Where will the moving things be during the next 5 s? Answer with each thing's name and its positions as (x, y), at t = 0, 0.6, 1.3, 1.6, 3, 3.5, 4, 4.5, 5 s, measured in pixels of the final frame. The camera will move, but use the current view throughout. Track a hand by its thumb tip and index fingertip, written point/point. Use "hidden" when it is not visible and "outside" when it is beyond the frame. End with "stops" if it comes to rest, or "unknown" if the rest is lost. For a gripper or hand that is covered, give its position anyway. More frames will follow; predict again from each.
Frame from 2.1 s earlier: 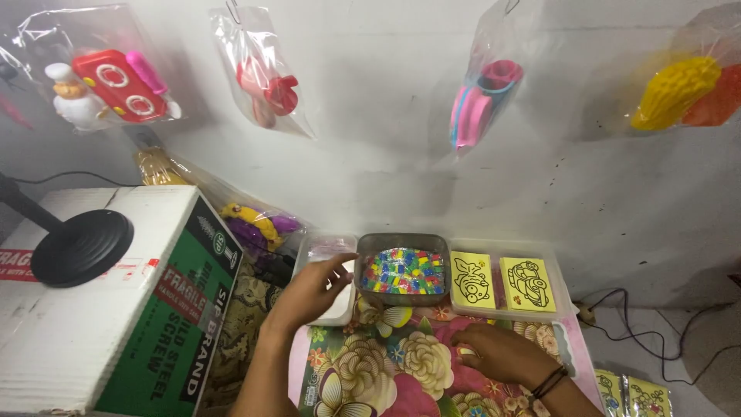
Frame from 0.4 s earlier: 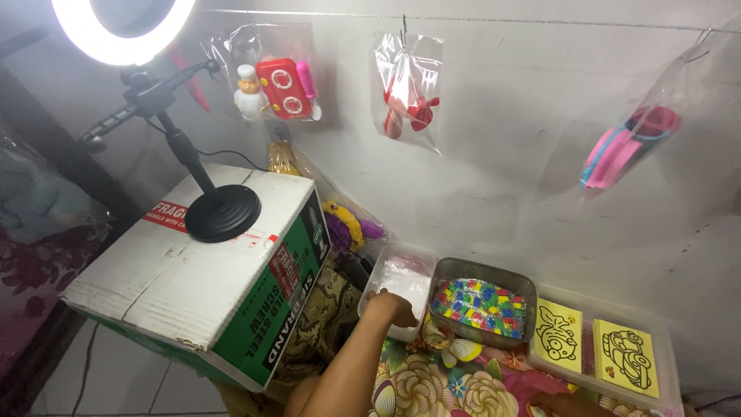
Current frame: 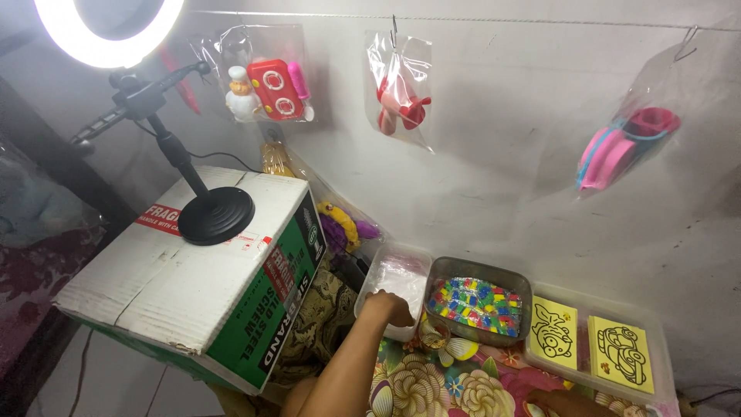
clear plastic bag: hidden (399, 284) (454, 279) (522, 338) (514, 345) (514, 343) (511, 348) (500, 336) (491, 329)
left hand: (413, 321)/(400, 314) (415, 311)/(400, 311) (449, 301)/(448, 306) (508, 384)/(508, 363) (490, 337)/(475, 355) (495, 356)/(481, 363) (495, 362)/(479, 364) (481, 340)/(472, 348) (465, 334)/(460, 333)
right hand: (521, 385)/(538, 389) outside/(519, 403) (519, 394)/(500, 361) (557, 347)/(544, 331) (567, 348)/(552, 340) (566, 359)/(536, 363) (579, 349)/(537, 324) (587, 350)/(578, 344) (546, 369)/(556, 366)

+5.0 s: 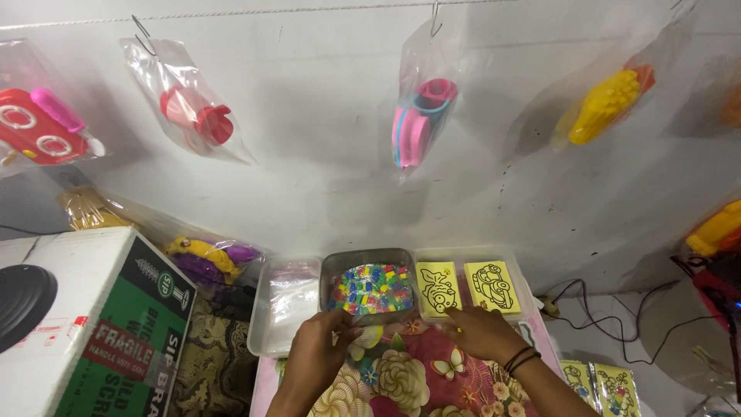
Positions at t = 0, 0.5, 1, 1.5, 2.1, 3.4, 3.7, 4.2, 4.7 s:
clear plastic bag: (380, 315) (377, 316) (378, 317) (391, 320) (396, 315) (388, 323) (386, 324) (382, 323) (399, 317)
yellow fish picture card: (439, 288) (435, 284) (440, 279) (457, 277) (468, 273) (421, 318) (414, 322) (417, 312) (405, 317)
left hand: (358, 330)/(353, 331) (358, 329)/(351, 334) (357, 331)/(350, 334) (369, 336)/(366, 336) (374, 334)/(367, 337) (379, 334)/(377, 339) (379, 335)/(377, 343) (374, 330)/(370, 314) (380, 335)/(369, 322)
right hand: (438, 329)/(447, 321) (450, 303)/(450, 290) (460, 307)/(467, 254) (458, 295)/(484, 257) (486, 285)/(506, 277) (453, 306)/(458, 300) (439, 313)/(451, 304) (447, 306)/(456, 302) (444, 305)/(441, 301)

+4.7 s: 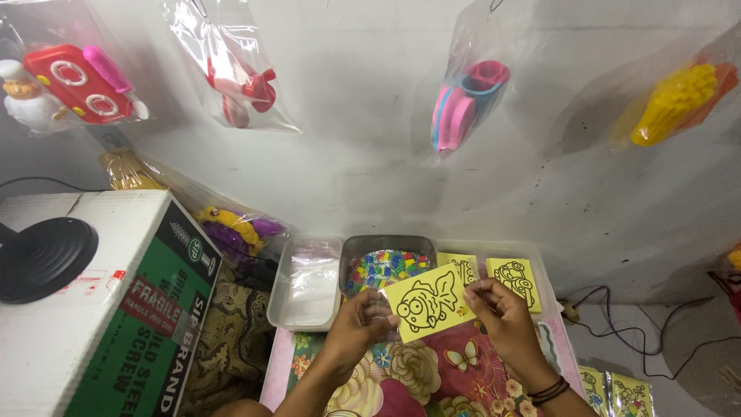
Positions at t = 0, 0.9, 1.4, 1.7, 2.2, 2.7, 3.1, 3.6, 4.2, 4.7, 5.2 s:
clear plastic bag: (419, 303) (416, 301) (417, 303) (415, 304) (414, 310) (414, 309) (396, 296) (363, 272) (365, 273) (371, 277) (373, 279)
yellow fish picture card: (428, 302) (414, 300) (411, 303) (407, 306) (400, 310) (397, 309) (380, 299) (348, 277) (348, 277) (352, 281) (355, 283)
left hand: (398, 319)/(389, 305) (380, 308)/(375, 292) (383, 310)/(378, 294) (386, 311)/(381, 287) (390, 314)/(385, 288) (387, 310)/(382, 289) (369, 302)/(367, 286) (339, 284)/(336, 271) (335, 286)/(332, 278) (338, 289)/(338, 281) (341, 292)/(342, 283)
right hand: (466, 296)/(463, 292) (463, 304)/(452, 298) (460, 308)/(449, 302) (457, 309)/(443, 304) (450, 318)/(438, 312) (450, 317)/(435, 310) (474, 297)/(458, 299) (442, 320)/(437, 297) (419, 296)/(423, 295) (414, 298)/(424, 297) (410, 296)/(422, 300)

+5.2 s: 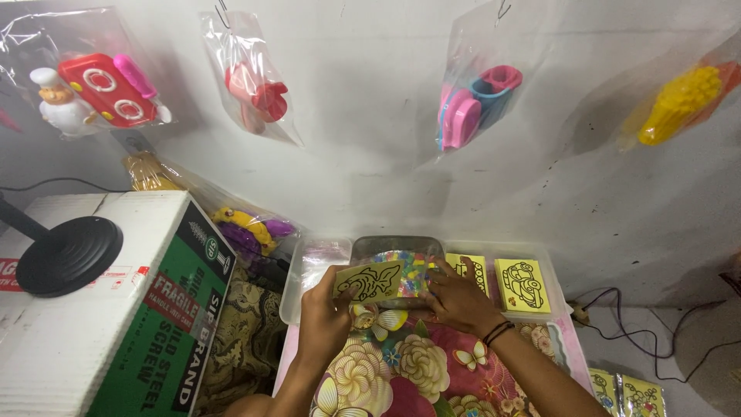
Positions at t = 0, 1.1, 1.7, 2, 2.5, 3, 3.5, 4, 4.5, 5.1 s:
clear plastic bag: (384, 278) (392, 281) (410, 299) (419, 306) (428, 311) (442, 320) (439, 333) (444, 333) (441, 335) (447, 333)
yellow fish picture card: (367, 281) (376, 283) (394, 301) (403, 307) (412, 313) (425, 323) (423, 336) (428, 337) stops
strip of colored sand packets: hidden (443, 267) (474, 282) (468, 287) (458, 291) (451, 300) (442, 310) (431, 311) stops
left hand: (353, 291)/(354, 281) (366, 292)/(362, 285) (382, 303)/(380, 281) (392, 304)/(391, 284) (402, 310)/(398, 283) (415, 320)/(411, 301) (422, 317)/(429, 308) (431, 323)/(433, 324) (422, 317)/(421, 303) (421, 315)/(424, 322)
right hand: (420, 295)/(432, 300) (462, 268)/(455, 254) (489, 283)/(485, 272) (483, 287)/(477, 277) (472, 297)/(468, 283) (469, 298)/(469, 285) (454, 309)/(455, 293) (444, 308)/(451, 312) (450, 311)/(443, 311) (447, 312)/(443, 317)

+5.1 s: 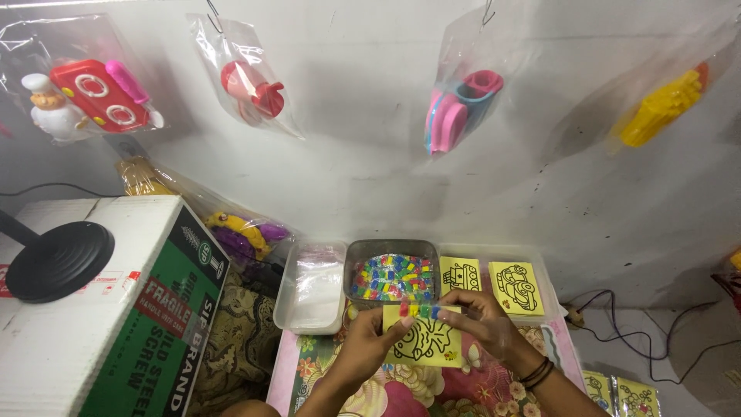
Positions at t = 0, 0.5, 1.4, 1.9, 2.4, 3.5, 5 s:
clear plastic bag: (440, 336) (445, 337) (385, 287) (363, 278) (361, 277) (368, 279) (379, 283)
yellow fish picture card: (423, 336) (425, 337) (370, 291) (349, 284) (349, 283) (354, 285) (363, 290)
strip of colored sand packets: (420, 310) (416, 314) (349, 274) (328, 268) (329, 266) (334, 269) (346, 272)
left hand: (413, 317)/(417, 324) (417, 322)/(424, 322) (351, 283)/(361, 285) (332, 277)/(340, 278) (332, 272)/(341, 276) (343, 275)/(351, 277) (350, 279)/(357, 287)
right hand: (439, 314)/(436, 319) (435, 319)/(442, 325) (445, 300)/(441, 311) (384, 351)/(377, 324) (368, 337)/(358, 322) (387, 327)/(400, 330) (420, 346)/(428, 353)

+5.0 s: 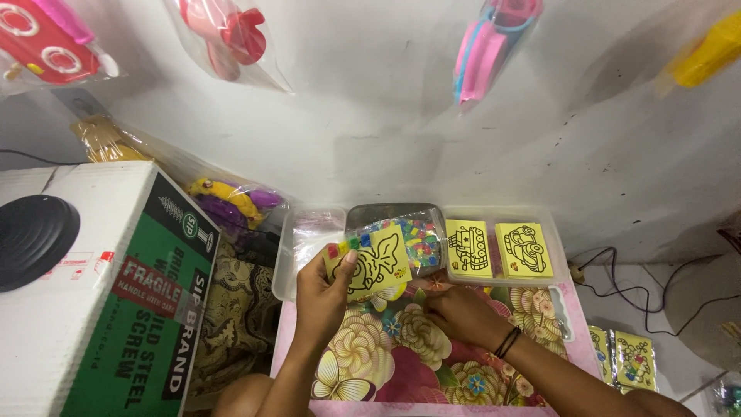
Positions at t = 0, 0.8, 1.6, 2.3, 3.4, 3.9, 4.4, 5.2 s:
clear plastic bag: (386, 255) (387, 256) (387, 259) (394, 265) (456, 301) (456, 299) (447, 295) (447, 295)
yellow fish picture card: (368, 263) (370, 264) (370, 267) (378, 270) (437, 303) (436, 300) (428, 296) (428, 297)
strip of colored sand packets: (348, 244) (353, 247) (352, 247) (357, 249) (417, 279) (416, 275) (409, 272) (409, 273)
left hand: (354, 252)/(361, 260) (358, 254)/(364, 265) (358, 255)/(362, 266) (364, 259)/(370, 260) (423, 285)/(424, 290) (436, 304)/(427, 285) (429, 297)/(419, 283) (428, 297)/(419, 283)
right hand: (426, 314)/(434, 320) (440, 307)/(445, 313) (430, 314)/(434, 318) (462, 278)/(455, 274) (465, 297)/(456, 294) (465, 294)/(455, 285) (475, 288)/(467, 281) (473, 294)/(463, 287)

